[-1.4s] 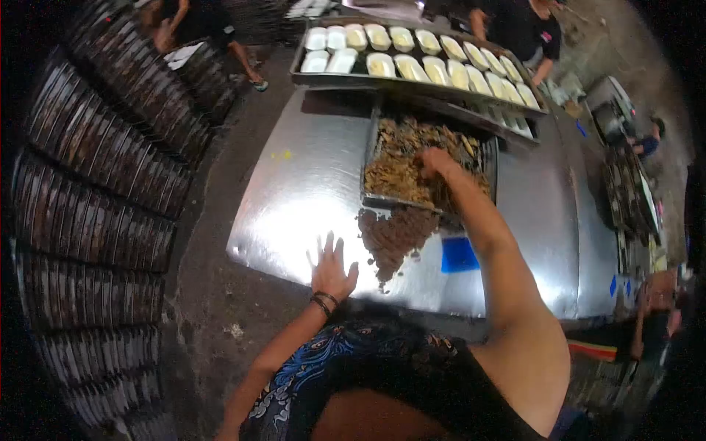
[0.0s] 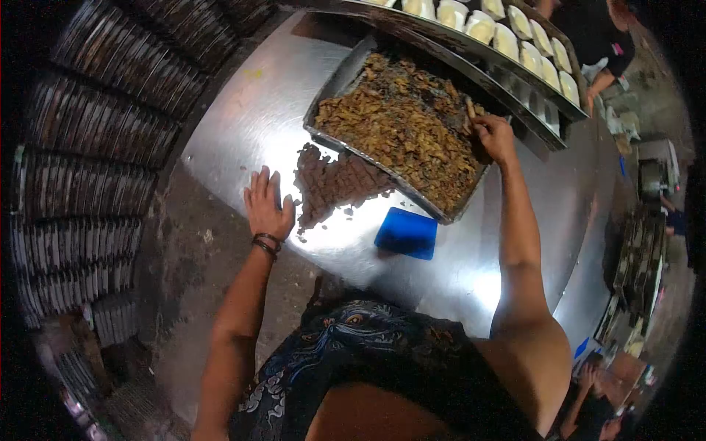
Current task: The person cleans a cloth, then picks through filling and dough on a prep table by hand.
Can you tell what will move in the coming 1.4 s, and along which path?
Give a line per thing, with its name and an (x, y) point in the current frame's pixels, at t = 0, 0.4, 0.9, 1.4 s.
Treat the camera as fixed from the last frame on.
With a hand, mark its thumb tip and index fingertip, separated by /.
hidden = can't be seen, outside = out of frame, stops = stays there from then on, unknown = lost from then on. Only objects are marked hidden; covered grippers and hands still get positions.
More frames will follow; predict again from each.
small piece of brown filling: (478, 125) (456, 127) (445, 136) (447, 157)
right hand: (476, 130)/(477, 121) (451, 137)/(450, 119) (443, 144)/(447, 131) (446, 159)/(452, 150)

